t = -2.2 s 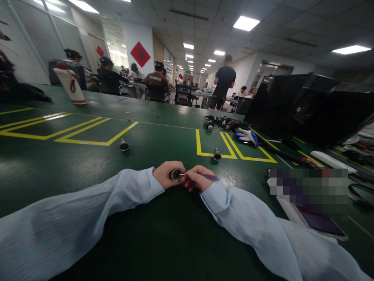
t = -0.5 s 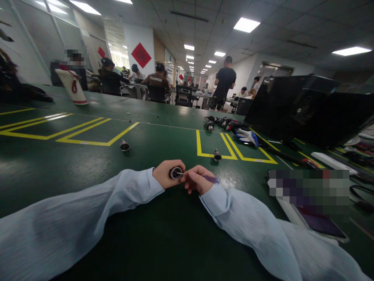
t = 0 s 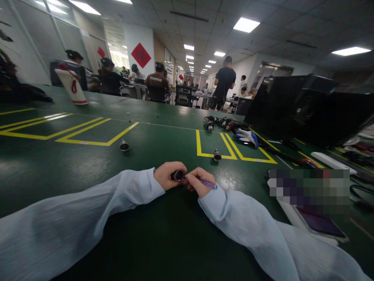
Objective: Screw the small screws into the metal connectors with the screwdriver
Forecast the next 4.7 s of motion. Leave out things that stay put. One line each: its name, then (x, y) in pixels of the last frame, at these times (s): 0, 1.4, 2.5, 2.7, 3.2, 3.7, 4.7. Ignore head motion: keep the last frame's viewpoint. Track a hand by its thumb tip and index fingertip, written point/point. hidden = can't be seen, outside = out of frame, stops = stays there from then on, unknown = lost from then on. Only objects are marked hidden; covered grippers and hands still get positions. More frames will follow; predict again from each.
round metal connector: (178, 176) (177, 176) (175, 171) (174, 168) stops
left hand: (186, 181)/(185, 178) (182, 180)/(183, 179) (184, 177)/(182, 175) (185, 175)/(181, 172) (184, 174)/(180, 170) (184, 173)/(180, 169) (173, 169)/(179, 170)

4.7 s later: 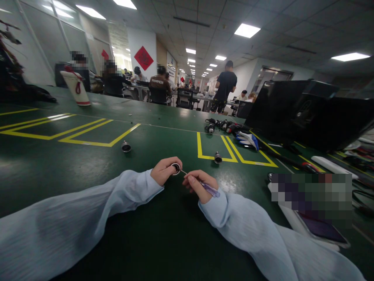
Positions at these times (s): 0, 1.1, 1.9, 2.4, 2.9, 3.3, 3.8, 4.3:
purple-handled screwdriver: (203, 185) (201, 167) (194, 170) (200, 166) (201, 172) (199, 173) (200, 171) (199, 169)
round metal connector: (175, 169) hidden (203, 153) stops
round metal connector: (126, 147) (126, 147) (133, 151) (173, 166) (177, 168) (178, 170) (177, 169) (176, 167)
left hand: (175, 170)/(181, 172) (154, 147)/(150, 138) (143, 153)/(142, 150) (183, 174)/(176, 166) (184, 175)/(180, 169) (183, 175)/(180, 173) (183, 173)/(181, 172) (185, 170)/(180, 171)
right hand: (189, 177)/(185, 179) (201, 153)/(200, 156) (185, 165)/(187, 167) (191, 163)/(188, 162) (188, 170)/(187, 169) (187, 171)/(184, 172) (187, 170)/(186, 169) (188, 169)/(187, 167)

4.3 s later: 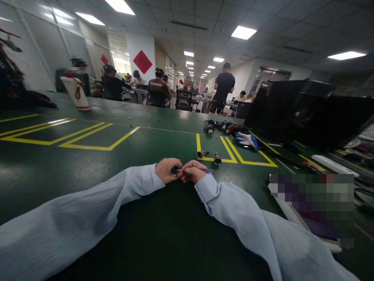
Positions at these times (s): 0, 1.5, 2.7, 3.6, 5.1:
purple-handled screwdriver: (198, 171) (198, 170) (198, 172) (195, 179) (199, 172)

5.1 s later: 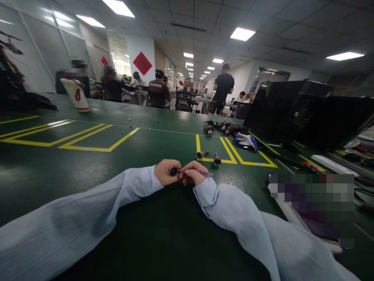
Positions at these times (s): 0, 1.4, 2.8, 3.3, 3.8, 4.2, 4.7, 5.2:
round metal connector: (173, 172) (173, 172) (172, 173) (173, 173) (173, 173) (173, 171) (166, 165) hidden
left hand: (182, 176)/(179, 177) (182, 177)/(178, 178) (182, 178)/(178, 179) (182, 179)/(178, 180) (184, 178)/(179, 178) (182, 173)/(180, 176) (174, 166)/(172, 168) (132, 145)/(132, 146)
right hand: (185, 172)/(185, 171) (184, 173)/(183, 171) (182, 172)/(181, 171) (183, 174)/(181, 173) (186, 173)/(185, 171) (192, 171)/(190, 169) (194, 168)/(193, 165) (192, 167)/(192, 166)

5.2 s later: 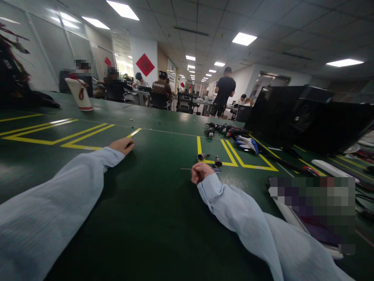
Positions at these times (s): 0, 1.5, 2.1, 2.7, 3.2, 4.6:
purple-handled screwdriver: (202, 169) (205, 167) (214, 160) (188, 169) (189, 194) (216, 189)
round metal connector: hidden (145, 151) (190, 175) (151, 167) (147, 160) (155, 186)
left hand: (135, 145)/(135, 146) (151, 153)/(148, 152) (197, 180)/(193, 174) (159, 173)/(154, 169) (158, 167)/(150, 164) (178, 198)/(179, 200)
right hand: (195, 169)/(195, 167) (196, 169)/(196, 165) (204, 158)/(205, 156) (181, 171)/(183, 167) (181, 194)/(180, 189) (201, 179)/(197, 197)

